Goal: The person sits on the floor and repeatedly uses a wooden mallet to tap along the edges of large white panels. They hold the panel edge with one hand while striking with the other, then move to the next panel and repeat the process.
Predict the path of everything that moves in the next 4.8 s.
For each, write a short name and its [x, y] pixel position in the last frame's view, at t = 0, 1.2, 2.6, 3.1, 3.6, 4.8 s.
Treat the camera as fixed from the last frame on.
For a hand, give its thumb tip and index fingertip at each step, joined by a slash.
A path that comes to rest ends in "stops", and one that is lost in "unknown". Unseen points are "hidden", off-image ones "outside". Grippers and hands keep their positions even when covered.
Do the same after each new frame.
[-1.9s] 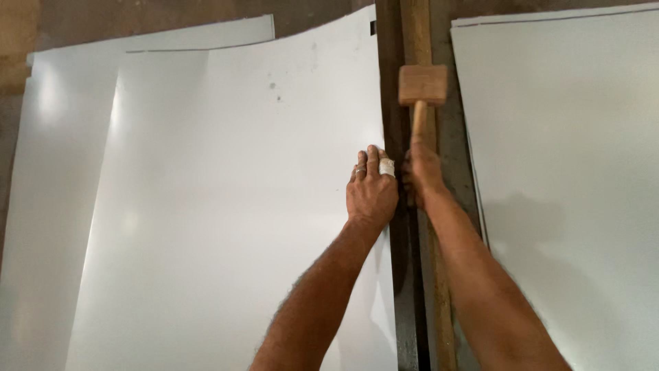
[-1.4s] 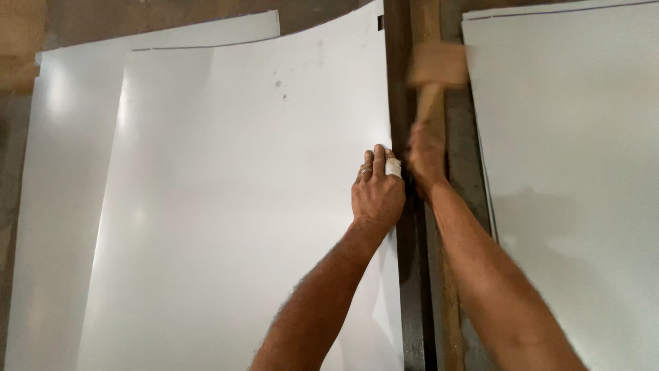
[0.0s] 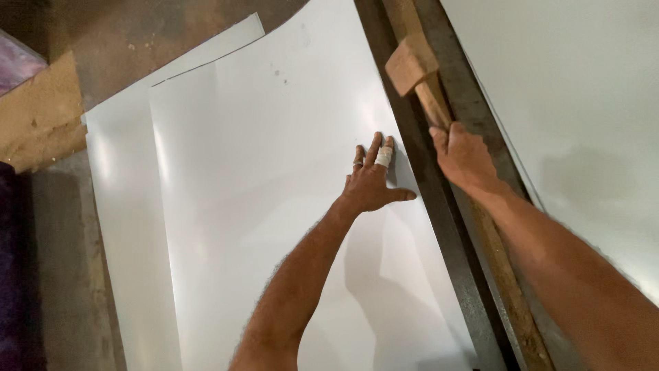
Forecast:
wooden mallet: [418, 78] [488, 126] [440, 104] [452, 79] [483, 74] [463, 173]
large white notched metal sheet: [288, 211] [288, 213] [276, 213] [274, 213] [273, 213] [286, 215]
left hand: [413, 201]/[389, 138] [405, 199]/[382, 137] [404, 206]/[378, 143] [402, 206]/[378, 142] [402, 207]/[376, 144] [393, 202]/[374, 143]
right hand: [433, 132]/[449, 143] [473, 184]/[462, 207] [441, 145]/[434, 173] [436, 129]/[431, 151] [450, 119]/[439, 137] [455, 218]/[458, 226]

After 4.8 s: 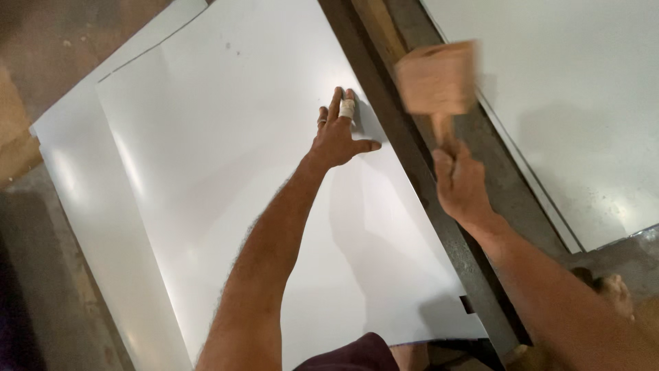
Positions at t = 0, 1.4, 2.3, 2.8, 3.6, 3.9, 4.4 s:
wooden mallet: [440, 99] [509, 179] [537, 229] [494, 268] [556, 295] [574, 292] [532, 268]
large white notched metal sheet: [273, 180] [284, 192] [284, 188] [286, 186] [294, 190] stops
left hand: [378, 148]/[348, 91] [380, 158]/[394, 128] [381, 176]/[381, 141] [377, 179]/[379, 142] [376, 179]/[378, 143] [379, 177]/[385, 147] [390, 186]/[388, 152]
right hand: [439, 146]/[445, 157] [489, 232]/[486, 238] [514, 285]/[512, 292] [510, 329]/[524, 337] [528, 343]/[523, 360] [532, 337]/[531, 357] [515, 327]/[512, 340]

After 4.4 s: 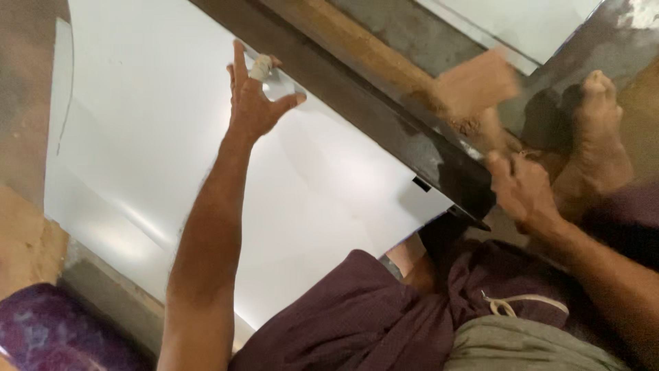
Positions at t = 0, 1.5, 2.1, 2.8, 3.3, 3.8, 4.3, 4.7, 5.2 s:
wooden mallet: [483, 100] [444, 86] [402, 93] [460, 20] [384, 102] outside [374, 64] outside [351, 32]
large white notched metal sheet: [216, 149] [211, 153] [210, 154] [208, 152] [207, 153] stops
left hand: [304, 97]/[282, 63] [304, 99]/[279, 66] [303, 100]/[280, 65] [299, 96]/[279, 63] [297, 96]/[276, 62] [297, 90]/[240, 34] stops
right hand: [484, 166]/[493, 181] [454, 141]/[459, 150] [433, 141]/[439, 144] [450, 112]/[447, 127] [422, 138]/[432, 149] [412, 78]/[421, 75] [396, 111]/[411, 118] [410, 59]/[410, 78] [392, 74]/[397, 86]

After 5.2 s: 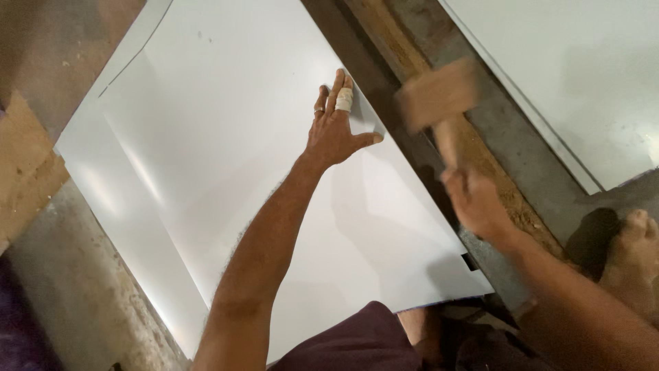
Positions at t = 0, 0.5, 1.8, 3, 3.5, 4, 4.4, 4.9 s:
wooden mallet: [442, 113] [570, 26] [563, 2] [484, 98] [429, 32] [388, 42] [394, 10] outside
right hand: [468, 163]/[464, 171] [486, 117]/[478, 130] [504, 82]/[502, 88] [457, 163]/[458, 158] [438, 107]/[433, 127] [429, 85]/[428, 109] [410, 72]/[415, 96] [395, 30]/[394, 50]

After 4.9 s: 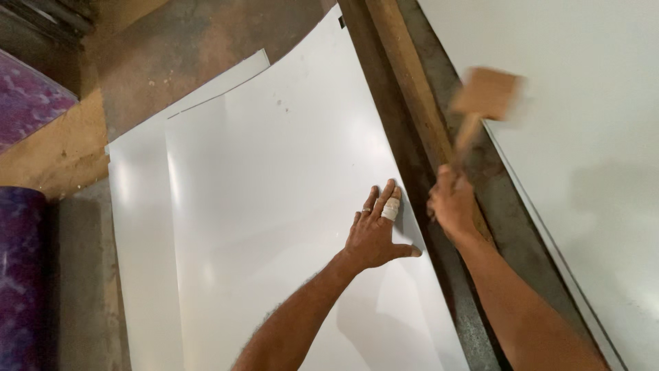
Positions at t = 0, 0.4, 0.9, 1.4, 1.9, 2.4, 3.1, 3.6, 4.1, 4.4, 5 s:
wooden mallet: [479, 108] [406, 121] [495, 245] [534, 110] [391, 91] [454, 70] [493, 335] outside outside outside outside
large white notched metal sheet: [292, 239] [297, 242] [294, 265] [290, 235] [294, 220] [279, 200] [278, 260] [305, 294] [310, 307] [307, 308] [297, 285]
left hand: [418, 258]/[397, 189] [416, 256]/[395, 187] [435, 293]/[414, 236] [402, 174]/[380, 155] [401, 180]/[382, 165] [398, 181]/[380, 163] [430, 310]/[437, 311] outside outside outside outside
right hand: [448, 167]/[443, 182] [413, 166]/[420, 180] [508, 317]/[511, 330] [513, 175]/[490, 189] [413, 130]/[408, 145] [442, 138]/[444, 133] outside outside outside outside outside

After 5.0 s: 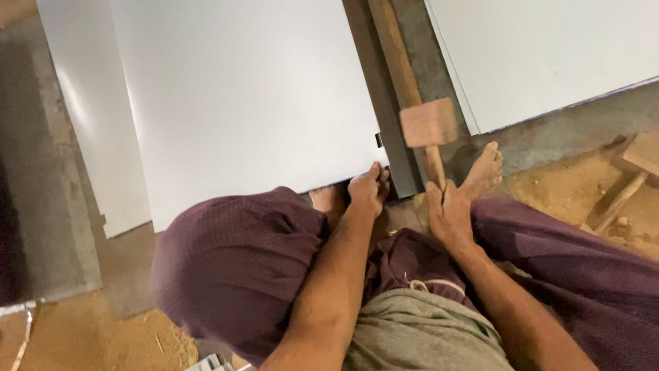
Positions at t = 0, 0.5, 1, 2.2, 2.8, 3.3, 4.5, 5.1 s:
wooden mallet: [430, 138] [503, 35] [438, 15] outside outside outside outside outside
large white notched metal sheet: [242, 82] [241, 64] [235, 52] [234, 37] [234, 32] [229, 34] stops
left hand: [378, 160]/[379, 161] [400, 136]/[405, 158] outside outside outside outside outside outside
right hand: [428, 189]/[437, 194] [443, 84]/[445, 91] [373, 67]/[380, 63] outside outside outside outside outside

